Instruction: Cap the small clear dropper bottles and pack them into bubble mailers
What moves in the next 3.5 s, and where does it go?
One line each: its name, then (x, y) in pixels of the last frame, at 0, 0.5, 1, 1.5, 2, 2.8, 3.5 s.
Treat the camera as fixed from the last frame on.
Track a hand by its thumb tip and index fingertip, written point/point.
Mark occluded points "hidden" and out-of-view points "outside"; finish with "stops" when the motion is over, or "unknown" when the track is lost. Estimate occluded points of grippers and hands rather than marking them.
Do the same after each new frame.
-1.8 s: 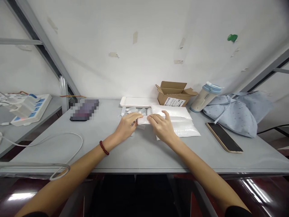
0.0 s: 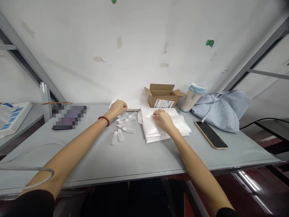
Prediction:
white bubble mailer: (131, 104) (130, 102) (130, 108) (141, 110) (142, 116) (145, 120) (147, 115)
left hand: (125, 109)/(127, 111) (123, 101)/(125, 103) (129, 115)/(130, 117) (121, 110)/(122, 108) (124, 113)/(125, 110) (133, 121)/(131, 121) (112, 121)/(108, 124)
right hand: (156, 116)/(153, 117) (155, 116)/(153, 116) (148, 117)/(141, 111) (154, 117)/(145, 110) (148, 122)/(137, 113) (142, 127)/(137, 112) (146, 120)/(145, 109)

